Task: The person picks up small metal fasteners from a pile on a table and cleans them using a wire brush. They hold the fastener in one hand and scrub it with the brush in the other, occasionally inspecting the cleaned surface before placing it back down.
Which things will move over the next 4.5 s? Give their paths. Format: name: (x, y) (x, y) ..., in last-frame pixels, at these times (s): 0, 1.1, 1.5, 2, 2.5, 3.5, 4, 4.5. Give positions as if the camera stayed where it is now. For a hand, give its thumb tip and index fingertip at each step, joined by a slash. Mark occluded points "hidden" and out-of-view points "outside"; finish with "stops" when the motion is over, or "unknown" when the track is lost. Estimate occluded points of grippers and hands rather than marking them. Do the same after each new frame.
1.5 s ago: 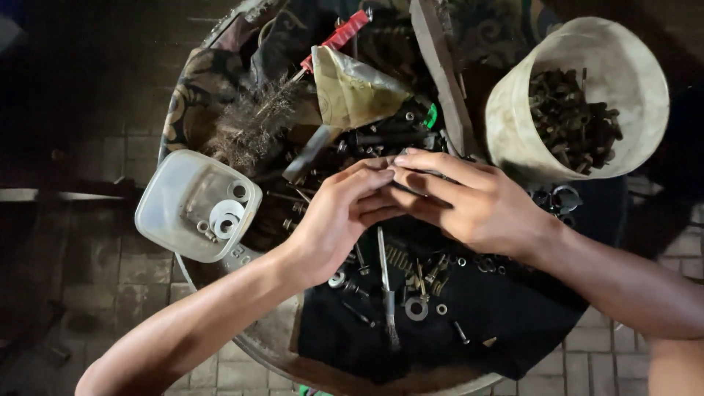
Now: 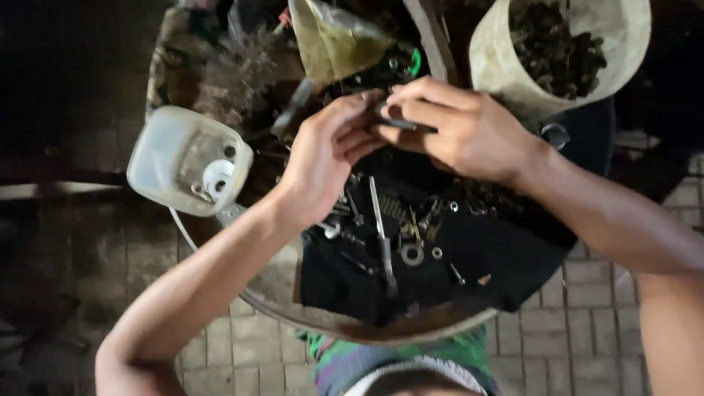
black abrasive block: (398, 120) (395, 99) (399, 101) (396, 103) (397, 100) (400, 98) stops
left hand: (358, 103)/(384, 100) (349, 86)/(379, 75) stops
right hand: (387, 136)/(394, 115) (396, 111)/(374, 102) (379, 112)/(392, 96) (377, 115)/(391, 105) (379, 112)/(388, 101) (383, 114)/(397, 98) (383, 115)/(386, 101) (383, 114)/(395, 99)

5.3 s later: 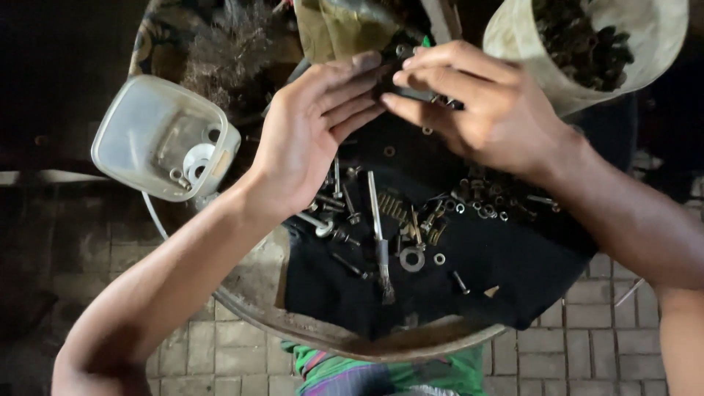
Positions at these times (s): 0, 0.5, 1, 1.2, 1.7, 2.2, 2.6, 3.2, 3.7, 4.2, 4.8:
black abrasive block: (412, 92) (412, 79) (407, 92) (405, 100) (406, 91) (418, 76) (481, 84) (474, 132) (488, 129) (484, 134) (484, 134)
small metal washer: hidden hidden hidden hidden hidden hidden (391, 85) hidden hidden (444, 112) (445, 109)
left hand: (343, 68)/(377, 58) (344, 70)/(380, 57) (342, 65)/(377, 53) (338, 64)/(377, 55) (334, 62)/(380, 57) (330, 60)/(377, 56) (367, 79)/(390, 63) (412, 131)/(438, 99) (450, 114)/(470, 98) (427, 102)/(459, 104) (431, 106)/(461, 107)
right hand: (388, 105)/(407, 89) (387, 93)/(410, 90) (394, 111)/(388, 95) (390, 124)/(391, 93) (388, 115)/(398, 94) (392, 94)/(388, 79) (458, 106)/(436, 96) (473, 146)/(453, 132) (489, 141)/(461, 129) (473, 153)/(461, 137) (456, 159)/(465, 139)

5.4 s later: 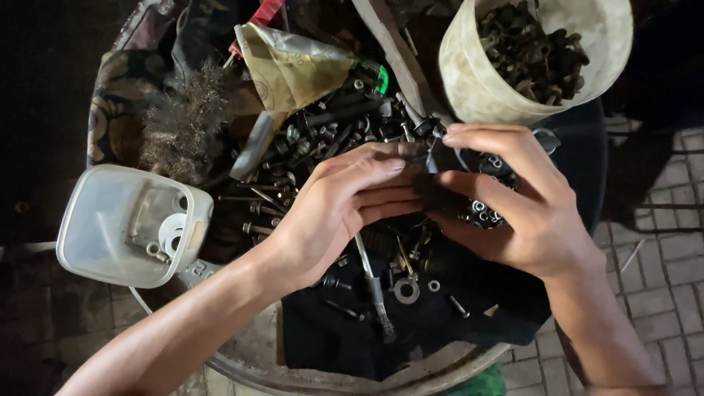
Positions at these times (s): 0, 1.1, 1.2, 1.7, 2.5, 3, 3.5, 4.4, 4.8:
black abrasive block: (449, 176) (448, 168) (446, 169) (441, 163) (454, 165) (450, 174) (452, 167) (453, 167) (448, 170)
small metal washer: hidden hidden hidden hidden (418, 151) (404, 153) stops
left hand: (396, 163)/(424, 159) (390, 163)/(419, 150) (391, 161)/(418, 147) (389, 160)/(419, 146) (382, 157)/(417, 140) stops
right hand: (429, 195)/(445, 182) (430, 200)/(439, 176) (430, 195)/(439, 176) (434, 194)/(438, 181) (437, 201)/(437, 173) (429, 219)/(432, 190) (432, 204)/(434, 180) (433, 200)/(436, 170) (423, 214)/(427, 178)

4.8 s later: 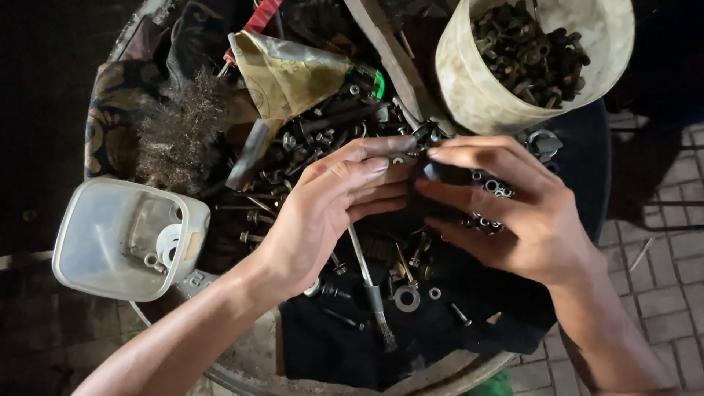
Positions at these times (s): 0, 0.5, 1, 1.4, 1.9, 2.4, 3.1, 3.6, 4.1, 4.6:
right hand: (421, 221)/(424, 185) (427, 207)/(427, 178) (428, 205)/(425, 175) (428, 205)/(426, 174) (428, 204)/(429, 175) (432, 213)/(431, 181) (430, 217)/(428, 183) (432, 217)/(430, 185) (431, 214)/(430, 182) (428, 227)/(424, 193)

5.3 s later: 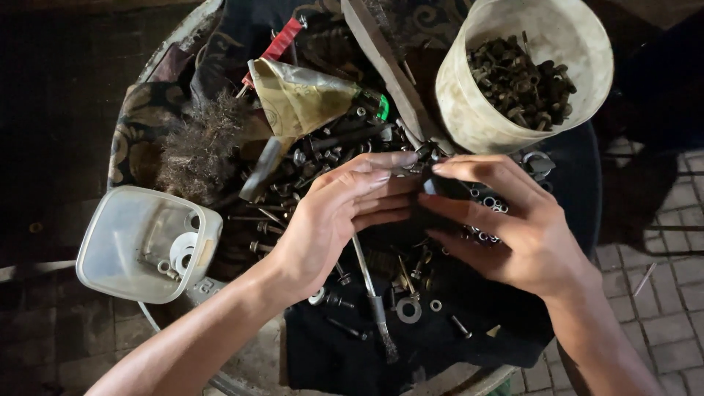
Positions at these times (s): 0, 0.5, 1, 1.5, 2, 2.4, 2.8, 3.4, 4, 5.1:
black abrasive block: (445, 190) (444, 190) (447, 187) (443, 187) (395, 162) (394, 163) (399, 159) (406, 157) (411, 164) (441, 140)
small metal washer: (400, 175) (400, 176) (401, 174) (397, 174) hidden hidden hidden hidden hidden (393, 147)
left hand: (379, 174)/(418, 159) (379, 176)/(419, 159) (380, 179)/(419, 160) (377, 174)/(415, 160) (342, 148)/(375, 133) (354, 147)/(374, 143) (347, 147)/(374, 137) (315, 138)/(377, 122) (324, 140)/(378, 126) (322, 141)/(384, 122)
right hand: (429, 231)/(427, 201) (428, 230)/(425, 200) (430, 227)/(429, 196) (429, 230)/(426, 200) (394, 198)/(374, 164) (392, 211)/(384, 166) (390, 177)/(385, 171) (407, 157)/(391, 157) (389, 171)/(398, 173) (421, 133)/(428, 139)

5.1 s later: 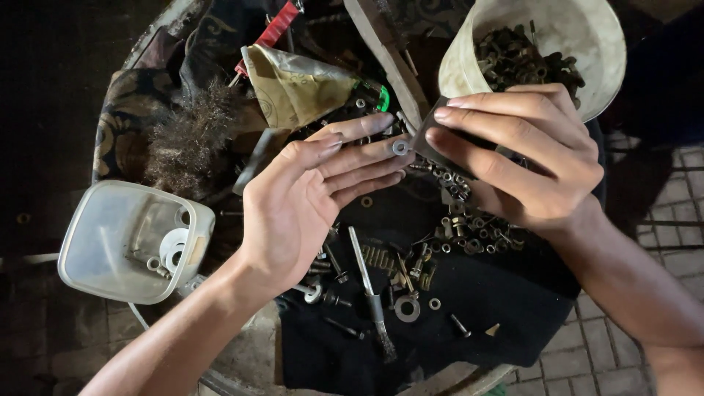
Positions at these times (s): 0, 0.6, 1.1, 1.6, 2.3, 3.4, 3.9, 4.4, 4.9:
black abrasive block: (450, 141) (426, 158) (436, 159) (433, 162) (433, 162) (432, 164) (426, 162) (427, 148) (426, 151)
right hand: (428, 132)/(436, 139) (448, 149)/(409, 155) (430, 159)/(420, 159) (425, 164)/(419, 161) (422, 162)/(416, 160) (420, 161)/(417, 162) (404, 206)/(414, 160) (411, 180)/(406, 152) (417, 179)/(405, 160)

